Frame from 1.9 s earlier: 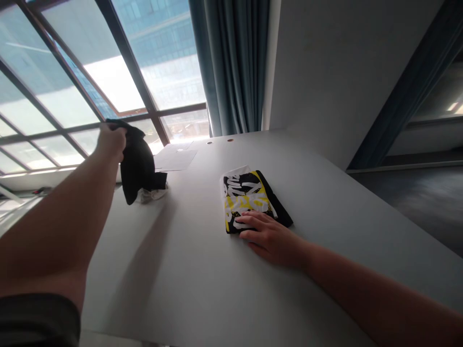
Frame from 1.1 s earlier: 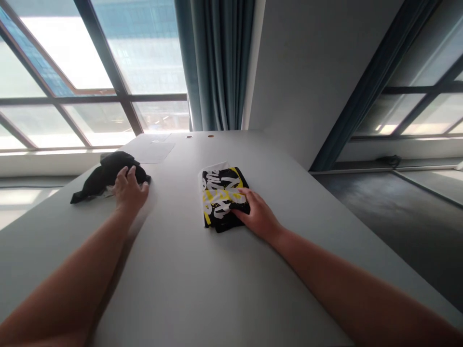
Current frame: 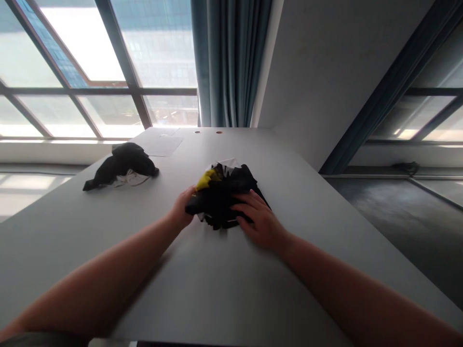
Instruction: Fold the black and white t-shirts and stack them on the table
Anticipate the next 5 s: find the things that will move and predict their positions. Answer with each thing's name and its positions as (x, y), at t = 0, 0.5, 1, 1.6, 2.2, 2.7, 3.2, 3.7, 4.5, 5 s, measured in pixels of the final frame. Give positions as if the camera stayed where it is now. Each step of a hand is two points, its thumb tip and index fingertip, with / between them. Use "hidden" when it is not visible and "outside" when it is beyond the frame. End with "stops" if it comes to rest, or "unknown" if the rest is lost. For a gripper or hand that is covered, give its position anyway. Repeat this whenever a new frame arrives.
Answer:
black t-shirt with yellow and white print: (221, 197) (218, 198) (221, 200) (217, 202) (212, 215) (216, 231) (162, 180) (138, 157) (130, 157) (130, 157)
white t-shirt: (229, 164) (229, 164) (229, 164) (229, 164) (229, 164) (229, 164) (229, 164) (229, 164) (235, 178) (218, 189)
left hand: (205, 189)/(207, 193) (203, 196)/(208, 192) (211, 209)/(204, 207) (226, 229)/(221, 220) (203, 204)/(217, 182) (236, 231)/(254, 208) unknown
right hand: (238, 219)/(229, 211) (242, 208)/(242, 211) unknown

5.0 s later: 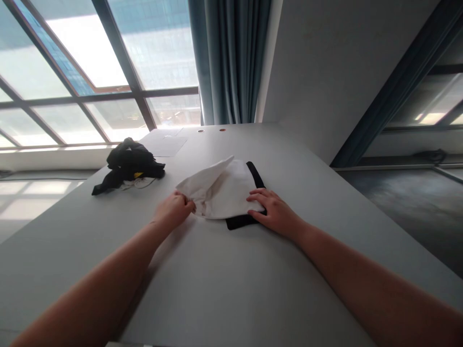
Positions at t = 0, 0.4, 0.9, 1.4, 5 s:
white t-shirt: (221, 191) (211, 192) (214, 194) (206, 194) (116, 163)
left hand: (190, 202)/(186, 204) (209, 209)/(212, 190) (202, 205)/(199, 205) (206, 209)/(200, 216) unknown
right hand: (249, 211)/(246, 201) (248, 207)/(249, 208) (277, 181)/(278, 190) (237, 218)/(236, 223) (239, 227)/(228, 219)

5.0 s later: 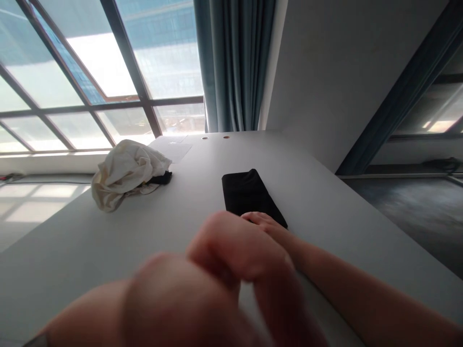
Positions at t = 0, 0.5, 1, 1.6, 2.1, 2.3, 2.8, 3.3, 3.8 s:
plain black t-shirt: (250, 197) (250, 197) (250, 197) (244, 201) (245, 199) (239, 195) (236, 193) (232, 195) (230, 201)
right hand: (246, 240)/(235, 231) (248, 241)/(236, 232) (249, 240)/(237, 232) (263, 211)/(264, 201) (258, 217)/(252, 215) (272, 199)/(268, 200) (270, 209)/(265, 194) (263, 220)/(259, 209) (250, 228)/(248, 228)

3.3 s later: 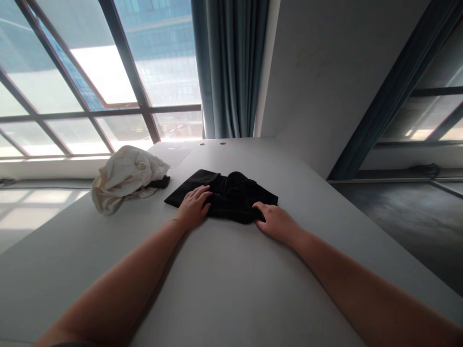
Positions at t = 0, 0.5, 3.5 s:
plain black t-shirt: (228, 196) (226, 201) (133, 156)
left hand: (206, 203)/(210, 193) (210, 219)/(216, 216) (145, 166)/(130, 157)
right hand: (257, 219)/(253, 209) (244, 225)/(243, 226) (243, 235)/(237, 240)

